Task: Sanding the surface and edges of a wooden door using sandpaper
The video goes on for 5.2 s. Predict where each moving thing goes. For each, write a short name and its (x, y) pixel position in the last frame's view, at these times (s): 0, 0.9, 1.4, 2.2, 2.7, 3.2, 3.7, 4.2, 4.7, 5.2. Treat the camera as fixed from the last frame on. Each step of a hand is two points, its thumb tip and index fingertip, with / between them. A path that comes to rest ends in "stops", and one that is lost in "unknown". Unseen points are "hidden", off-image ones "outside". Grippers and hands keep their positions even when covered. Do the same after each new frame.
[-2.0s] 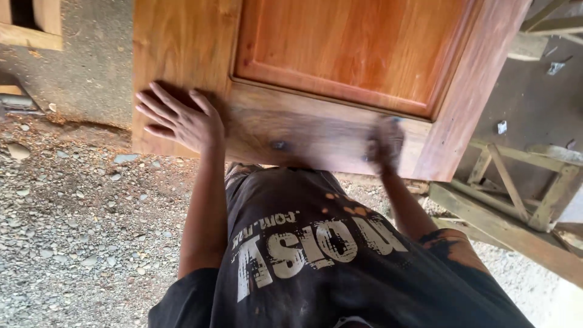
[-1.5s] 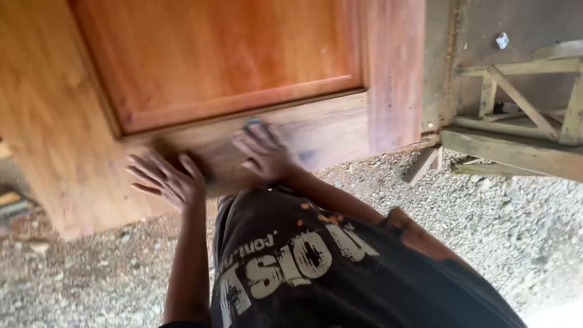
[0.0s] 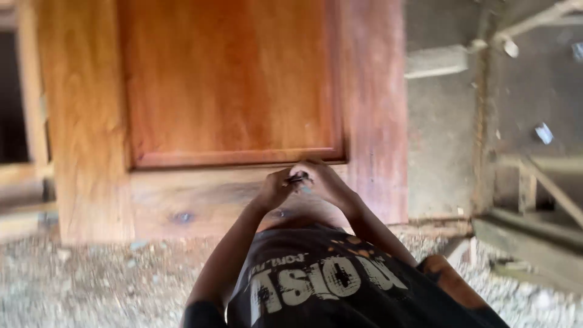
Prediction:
small folded piece of sandpaper: (302, 179) (305, 152) (266, 150) (328, 161) (305, 161) (296, 162) (299, 161) (282, 161) (235, 164) (174, 169)
left hand: (300, 181)/(298, 167) (201, 159)/(186, 154) (277, 159)/(265, 151) (138, 191)/(122, 195) (143, 191)/(123, 193) (140, 188)/(122, 192) (139, 188)/(122, 195) (112, 210)/(93, 217) (109, 204)/(87, 218) (117, 202)/(90, 213)
right hand: (298, 182)/(293, 167) (316, 152)/(322, 151) (273, 158)/(282, 158) (329, 164)/(335, 160) (307, 163)/(299, 159) (295, 162)/(293, 159) (298, 162)/(292, 159) (278, 164)/(270, 158) (232, 167)/(226, 161) (169, 173)/(181, 169)

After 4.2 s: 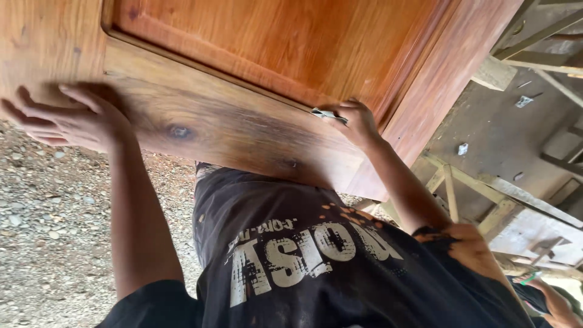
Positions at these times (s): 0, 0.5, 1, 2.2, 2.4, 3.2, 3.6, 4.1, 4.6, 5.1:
small folded piece of sandpaper: (329, 115) (280, 96) (203, 70) (160, 43) (133, 38) (120, 28) (239, 74) (143, 43) (293, 106) (380, 138)
left hand: (65, 79)/(26, 78) (65, 69)/(17, 76) (77, 71)/(21, 69) (74, 72)/(18, 67) (70, 72)/(17, 68) (69, 70)/(17, 71) (78, 71)/(26, 67) (69, 72)/(21, 73) stops
right hand: (322, 116)/(317, 104) (273, 97)/(268, 86) (193, 72)/(214, 74) (167, 54)/(163, 40) (125, 39)/(131, 29) (106, 25)/(121, 30) (227, 72)/(231, 70) (146, 43)/(143, 39) (293, 104)/(288, 102) (385, 142)/(378, 132)

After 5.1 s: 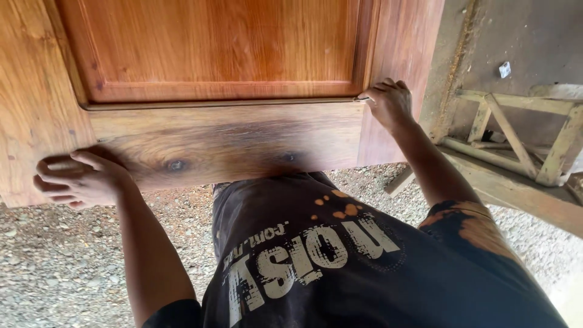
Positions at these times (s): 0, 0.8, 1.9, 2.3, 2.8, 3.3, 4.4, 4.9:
small folded piece of sandpaper: (364, 98) (373, 101) (145, 101) (324, 97) (197, 101) (126, 96) (151, 86) (138, 96)
left hand: (67, 153)/(39, 165) (62, 156)/(32, 166) outside outside outside (55, 99)/(57, 63) outside (117, 84)/(143, 91)
right hand: (372, 100)/(359, 94) (362, 105)/(346, 98) (88, 105)/(88, 107) (318, 101)/(303, 97) (170, 114)/(167, 103) (96, 104)/(95, 94) (102, 74)/(136, 78) outside

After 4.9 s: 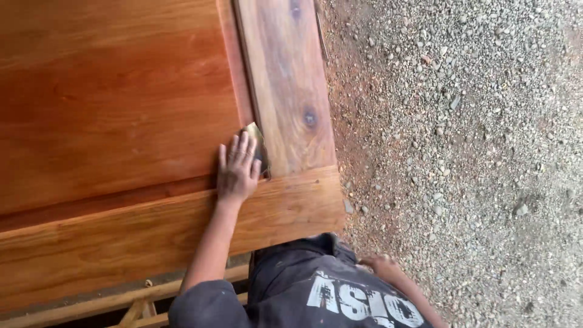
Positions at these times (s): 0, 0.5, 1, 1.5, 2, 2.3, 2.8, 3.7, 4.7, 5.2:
small folded piece of sandpaper: (254, 139) (248, 128) (249, 132) outside (249, 103) outside outside outside (248, 106) (236, 62)
left hand: (248, 153)/(249, 135) (259, 153)/(257, 128) (142, 116)/(110, 99) (123, 109)/(94, 99) (125, 106)/(98, 96) (122, 108)/(95, 98) (123, 108)/(94, 98) (122, 109)/(93, 99) (128, 114)/(94, 104) unknown
right hand: (359, 270)/(356, 257) (358, 201)/(358, 195) (234, 172)/(244, 143) (203, 10)/outside (234, 142)/(243, 111) (201, 11)/outside outside outside (243, 134)/(243, 111) (234, 92)/(229, 67)

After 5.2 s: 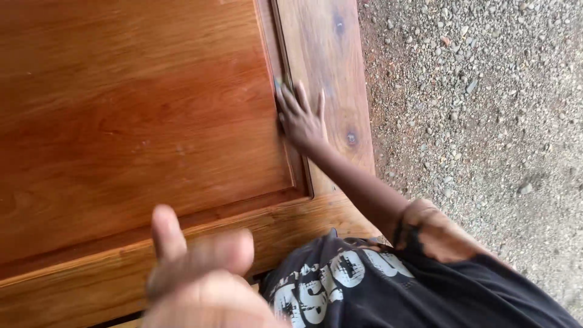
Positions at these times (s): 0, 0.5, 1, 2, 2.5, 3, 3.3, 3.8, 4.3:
small folded piece of sandpaper: (282, 87) (299, 145) (297, 167) (290, 146) (269, 55) (282, 119) (288, 155) (284, 132) (288, 150)
left hand: outside/(275, 296) (267, 150)/(199, 133) (195, 146)/(171, 144) (194, 145)/(168, 142) (192, 143)/(169, 140) (189, 144)/(167, 144) (190, 149)/(168, 149) stops
right hand: (280, 117)/(276, 92) (298, 165)/(301, 133) (294, 164)/(306, 167) (292, 150)/(294, 143) (282, 62)/(279, 61) unknown

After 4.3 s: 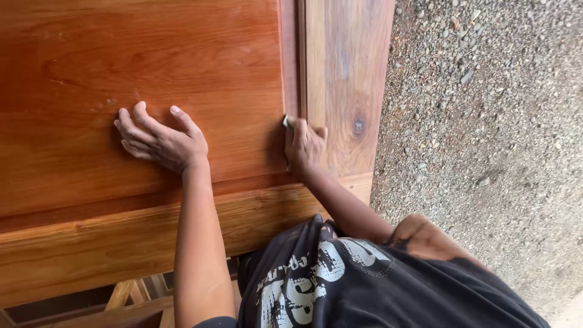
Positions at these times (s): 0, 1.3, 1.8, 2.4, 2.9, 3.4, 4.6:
small folded piece of sandpaper: (287, 124) (279, 32) (278, 11) outside outside hidden (291, 165)
left hand: (173, 109)/(142, 105) (175, 106)/(147, 103) (177, 106)/(148, 104) (180, 105)/(151, 103) (180, 106)/(149, 103) (179, 107)/(150, 103) (221, 162)/(196, 149)
right hand: (289, 125)/(291, 124) (291, 42)/(285, 42) (288, 16)/(285, 9) outside outside unknown

